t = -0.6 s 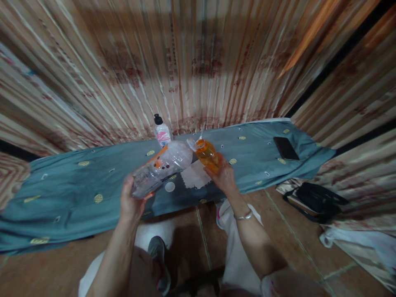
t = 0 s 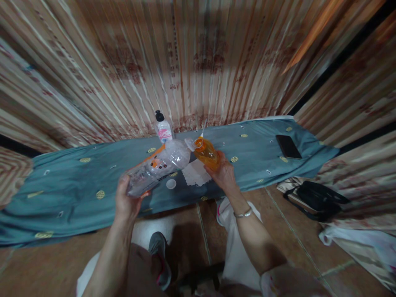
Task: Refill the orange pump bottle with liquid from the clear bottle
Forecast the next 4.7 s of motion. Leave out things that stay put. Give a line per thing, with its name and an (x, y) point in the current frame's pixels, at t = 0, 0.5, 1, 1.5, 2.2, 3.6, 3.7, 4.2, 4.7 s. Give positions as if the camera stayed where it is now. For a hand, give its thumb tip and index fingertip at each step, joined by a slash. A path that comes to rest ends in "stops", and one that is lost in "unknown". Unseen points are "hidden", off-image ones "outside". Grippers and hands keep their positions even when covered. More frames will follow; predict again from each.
large clear bottle with orange-striped label: hidden (158, 166) (155, 166) (152, 167) (150, 167) (146, 167) stops

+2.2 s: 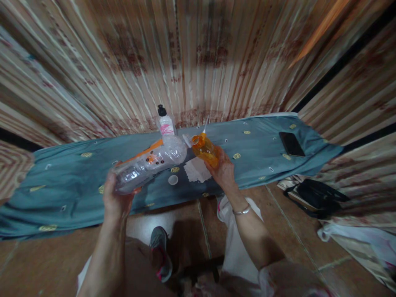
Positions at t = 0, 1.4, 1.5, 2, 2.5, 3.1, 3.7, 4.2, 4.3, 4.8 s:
large clear bottle with orange-striped label: (152, 163) (147, 162) (147, 162) (145, 162) (144, 163) (142, 163) stops
left hand: (113, 174)/(124, 164) (115, 174)/(119, 166) (115, 174)/(119, 167) (111, 175)/(118, 165) (108, 175)/(117, 166) (107, 175)/(116, 166) (105, 175)/(115, 165) stops

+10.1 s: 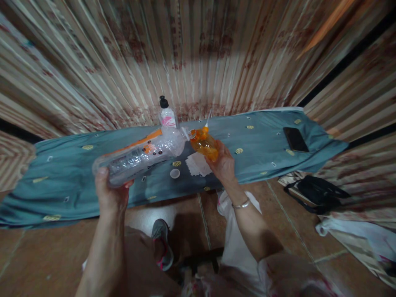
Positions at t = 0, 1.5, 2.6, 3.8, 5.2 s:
large clear bottle with orange-striped label: (142, 156) (141, 156) (142, 156) (142, 156) (154, 154)
left hand: (103, 167)/(113, 157) (104, 167)/(116, 157) (105, 166)/(115, 156) (105, 166)/(115, 155) (127, 165)/(131, 159)

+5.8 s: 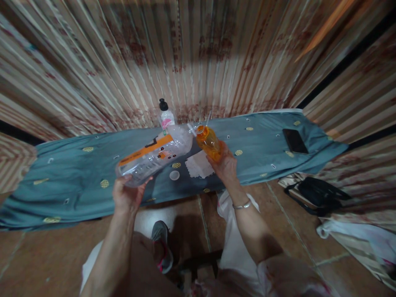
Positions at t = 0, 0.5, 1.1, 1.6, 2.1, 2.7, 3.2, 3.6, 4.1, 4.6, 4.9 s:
large clear bottle with orange-striped label: (155, 155) (154, 156) (153, 156) (156, 155) (153, 154) (150, 156) (150, 156) (149, 156) stops
left hand: (133, 174)/(132, 161) (131, 169)/(127, 161) (133, 169)/(127, 156) (141, 173)/(128, 159) (133, 168)/(123, 155) (130, 171)/(117, 157) (130, 172)/(116, 157) (129, 172)/(115, 157) (129, 173)/(111, 157) stops

